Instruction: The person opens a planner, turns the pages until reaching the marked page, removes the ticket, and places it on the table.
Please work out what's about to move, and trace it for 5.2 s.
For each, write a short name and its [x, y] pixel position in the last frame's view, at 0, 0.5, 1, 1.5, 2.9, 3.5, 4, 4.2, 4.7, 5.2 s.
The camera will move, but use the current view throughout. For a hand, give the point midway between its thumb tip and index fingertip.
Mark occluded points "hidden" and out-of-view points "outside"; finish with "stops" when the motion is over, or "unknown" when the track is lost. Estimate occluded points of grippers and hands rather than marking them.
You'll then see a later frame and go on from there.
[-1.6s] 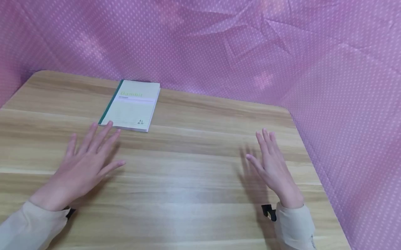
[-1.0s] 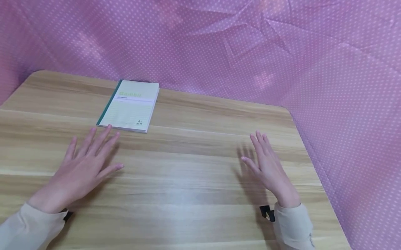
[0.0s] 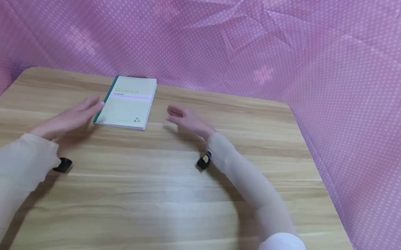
pale green notebook: [126, 103] [126, 103] [127, 102] [130, 106] [160, 129] [173, 140] [182, 149] [185, 154] [188, 158] [189, 159]
left hand: [98, 99] [103, 93] [103, 97] [107, 103] [139, 129] [153, 143] [162, 153] [164, 158] [167, 165] [167, 170]
right hand: [166, 111] [149, 99] [149, 101] [153, 105] [182, 128] [196, 139] [205, 148] [209, 152] [212, 156] [212, 144]

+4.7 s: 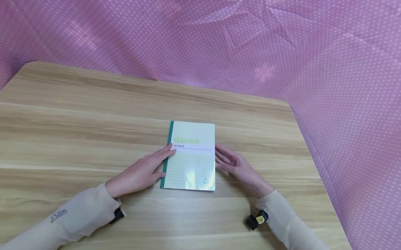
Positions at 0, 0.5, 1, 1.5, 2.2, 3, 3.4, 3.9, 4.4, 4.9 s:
right hand: [213, 154] [212, 141] [207, 126] [206, 127] [204, 128] [204, 120] [207, 123] [205, 136] [190, 141] [175, 155]

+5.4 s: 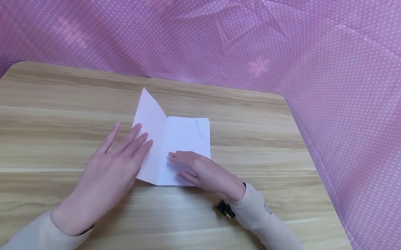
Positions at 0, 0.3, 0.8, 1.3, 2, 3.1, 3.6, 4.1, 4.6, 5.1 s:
pale green notebook: [172, 147] [163, 148] [161, 150] stops
left hand: [141, 151] [143, 158] [150, 163] stops
right hand: [171, 165] [180, 166] [192, 166] unknown

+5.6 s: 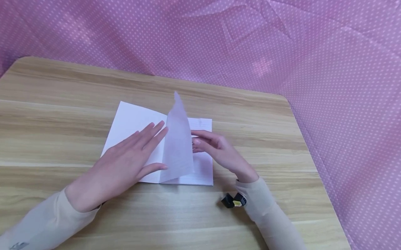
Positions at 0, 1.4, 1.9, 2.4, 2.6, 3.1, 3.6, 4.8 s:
left hand: [163, 148] [151, 143] [149, 155] [148, 158] stops
right hand: [188, 138] [158, 166] [158, 172] [161, 174] [162, 174] [179, 166] [198, 161] [197, 127]

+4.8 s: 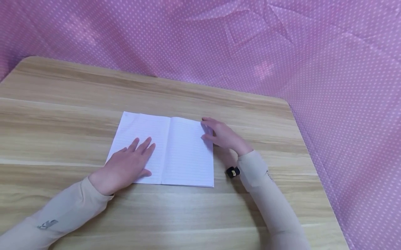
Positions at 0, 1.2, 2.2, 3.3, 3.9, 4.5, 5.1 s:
right hand: [199, 129] [203, 140] [191, 140] [158, 174] [159, 178] [164, 168] [191, 135]

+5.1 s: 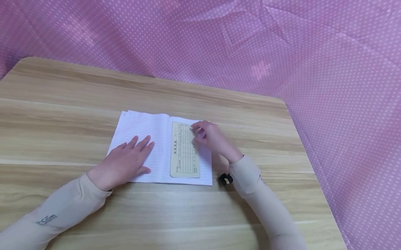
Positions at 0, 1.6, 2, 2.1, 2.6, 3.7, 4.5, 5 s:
cream printed paper ticket: [185, 150] [195, 148] [210, 148] [215, 148] [226, 148] stops
right hand: [190, 134] [205, 128] [219, 128] [223, 129] [232, 129] [234, 128] [194, 170] [194, 169]

